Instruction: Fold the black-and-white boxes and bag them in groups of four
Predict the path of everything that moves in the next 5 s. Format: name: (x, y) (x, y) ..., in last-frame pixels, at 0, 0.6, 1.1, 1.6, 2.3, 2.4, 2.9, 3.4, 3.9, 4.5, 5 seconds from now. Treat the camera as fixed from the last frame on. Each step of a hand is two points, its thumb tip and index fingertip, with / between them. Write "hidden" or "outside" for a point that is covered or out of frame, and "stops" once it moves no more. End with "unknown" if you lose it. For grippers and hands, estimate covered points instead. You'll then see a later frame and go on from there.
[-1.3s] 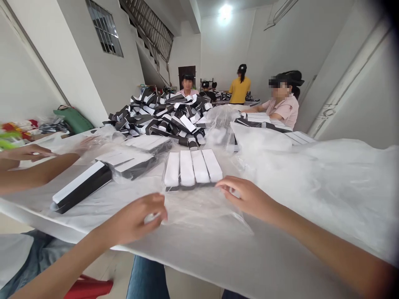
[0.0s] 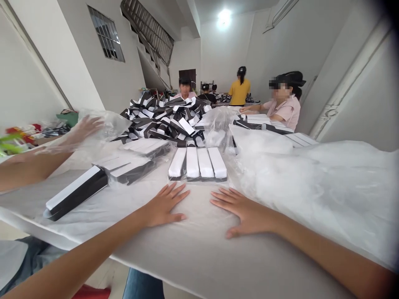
clear bag of four black-and-white boxes: (198, 171) (198, 171) (198, 175) (197, 177) (199, 177) (199, 177) (198, 179) (199, 179) (199, 180) (200, 180) (200, 184)
left hand: (184, 216)/(190, 191) (138, 215)/(160, 207) (168, 217)/(178, 208) (142, 230)/(156, 227) (163, 236)/(171, 223) (158, 238)/(169, 225) (149, 218)/(150, 226) (155, 224)/(151, 228) (146, 235)/(156, 230) (153, 229)/(153, 229) (152, 223)/(155, 227)
right hand: (228, 238)/(210, 199) (244, 227)/(225, 221) (237, 218)/(245, 227) (251, 235)/(253, 245) (237, 226)/(238, 234) (235, 238)/(238, 237) (245, 231)/(248, 232) (255, 233)/(243, 240) (259, 246)/(254, 249) (249, 239)/(245, 239) (245, 226)/(247, 233)

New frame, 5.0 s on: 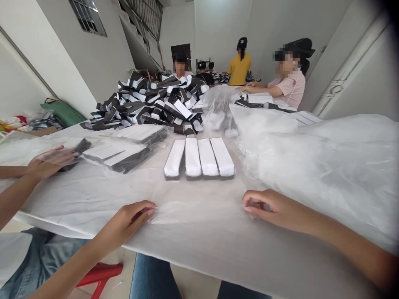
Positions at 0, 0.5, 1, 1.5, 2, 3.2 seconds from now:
clear bag of four black-and-white boxes: (199, 169) (198, 168) (198, 166) (198, 166) (193, 151) (193, 153)
left hand: (151, 211)/(155, 214) (147, 214)/(154, 202) (151, 204)/(158, 202) (155, 195)/(157, 195) (158, 171)/(163, 170) (156, 175)/(158, 174)
right hand: (247, 208)/(249, 214) (253, 204)/(246, 201) (244, 197)/(239, 201) (243, 194)/(241, 201) (225, 169)/(219, 168) (228, 171)/(225, 174)

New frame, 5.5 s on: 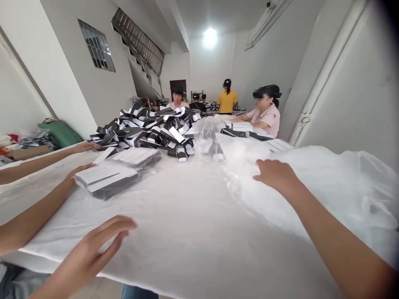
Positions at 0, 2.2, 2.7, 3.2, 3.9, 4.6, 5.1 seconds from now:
heap of translucent plastic bags: (305, 187) (263, 174) (270, 178) (297, 178) (227, 171) stops
clear plastic bag: hidden hidden hidden hidden (187, 188) (183, 177) (182, 176)
left hand: (136, 230)/(148, 221) (199, 169)/(191, 161) (227, 190)/(213, 164) (232, 189)/(234, 180) (172, 173)/(171, 177) (161, 172)/(160, 176) (147, 169)/(151, 171)
right hand: (254, 173)/(255, 169) (308, 144)/(302, 145) (375, 117)/(347, 116) (230, 168)/(220, 162) (219, 196)/(216, 190) (203, 163)/(197, 168) (211, 162)/(201, 161)

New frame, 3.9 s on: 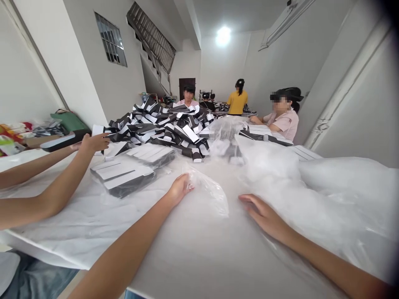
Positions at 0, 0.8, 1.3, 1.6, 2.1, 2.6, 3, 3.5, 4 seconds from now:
clear plastic bag: (208, 191) (202, 178) (201, 178) (208, 180) (205, 178) (200, 180) (198, 186) (199, 189) (193, 190)
left hand: (192, 174)/(190, 178) (180, 172)/(178, 176) (164, 167)/(168, 170) (184, 186)/(182, 176) (178, 166)/(180, 174) (167, 167)/(162, 162) (199, 174)/(195, 175) (204, 182)/(203, 187) (203, 183)/(192, 187)
right hand: (245, 204)/(239, 196) (224, 165)/(217, 170) (232, 164)/(221, 163) (233, 164)/(220, 167) (234, 164)/(222, 169) unknown

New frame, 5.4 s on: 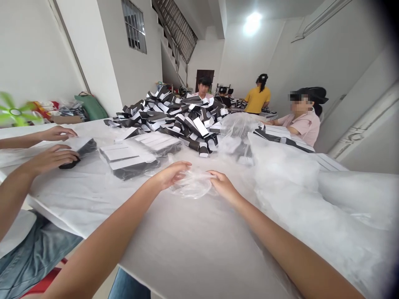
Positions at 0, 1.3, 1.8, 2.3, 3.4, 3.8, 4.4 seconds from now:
clear plastic bag: (192, 181) (199, 174) (202, 175) (201, 176) (205, 162) (209, 175) (206, 169)
left hand: (189, 169)/(191, 166) (187, 166)/(188, 166) (191, 170)/(188, 172) (190, 163)/(188, 168) (205, 169)/(202, 169) (198, 165)/(193, 169) (191, 170)/(185, 174)
right hand: (207, 179)/(201, 176) (208, 178)/(209, 173) (222, 164)/(223, 169) (220, 163)/(220, 165) (205, 173)/(206, 172) (224, 162)/(222, 165) (225, 175)/(221, 165)

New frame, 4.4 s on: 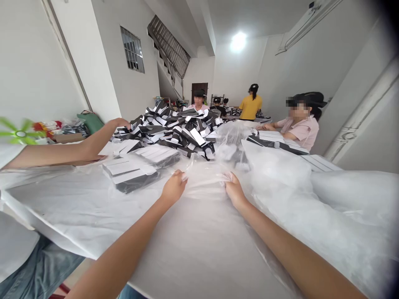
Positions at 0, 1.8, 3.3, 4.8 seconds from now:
clear plastic bag: (204, 178) (194, 177) (206, 176) hidden
black-and-white folded boxes: hidden hidden (195, 155) (192, 173)
left hand: (190, 179)/(185, 183) (172, 171)/(175, 167) (190, 173)/(191, 166) (170, 161)/(181, 160)
right hand: (223, 182)/(218, 173) (204, 166)/(207, 157) (217, 150)/(215, 146) (205, 167)/(204, 171)

